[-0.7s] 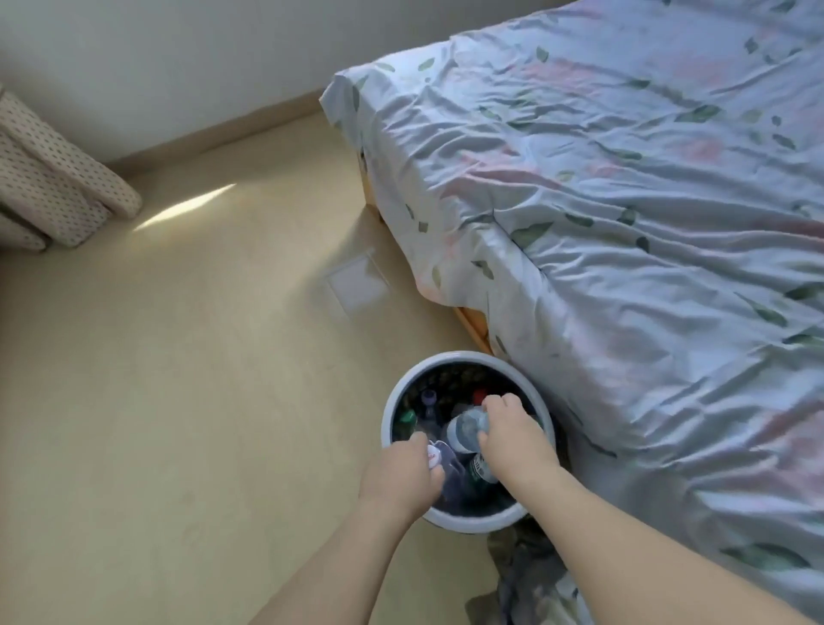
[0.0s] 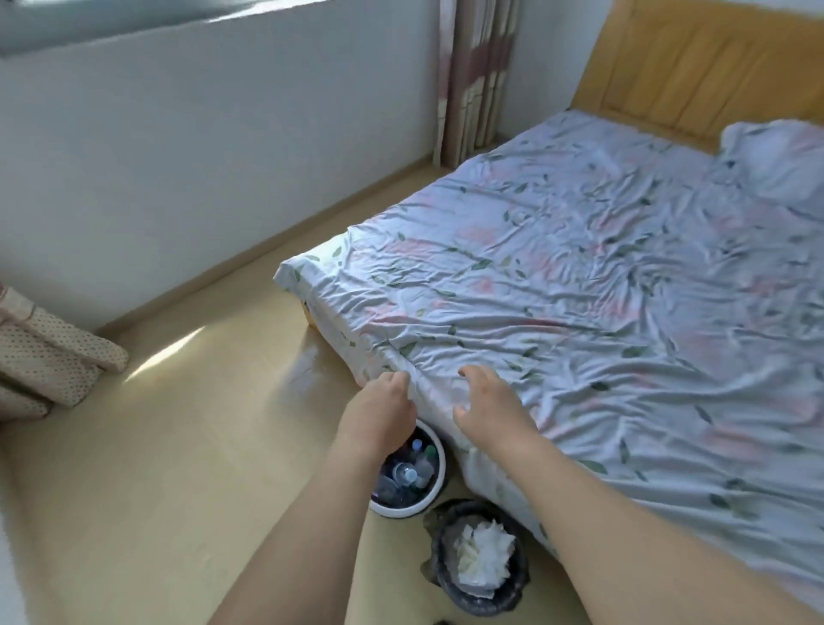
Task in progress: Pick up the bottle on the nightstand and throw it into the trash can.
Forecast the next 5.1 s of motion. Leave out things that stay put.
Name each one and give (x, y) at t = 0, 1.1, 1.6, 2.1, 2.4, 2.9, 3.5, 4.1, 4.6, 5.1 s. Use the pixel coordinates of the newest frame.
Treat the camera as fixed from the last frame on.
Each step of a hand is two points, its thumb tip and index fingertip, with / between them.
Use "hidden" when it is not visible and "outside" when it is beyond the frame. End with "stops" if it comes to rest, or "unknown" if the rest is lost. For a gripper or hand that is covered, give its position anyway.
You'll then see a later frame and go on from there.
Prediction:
left hand: (405, 395)/(402, 391) outside outside outside outside outside outside outside outside outside

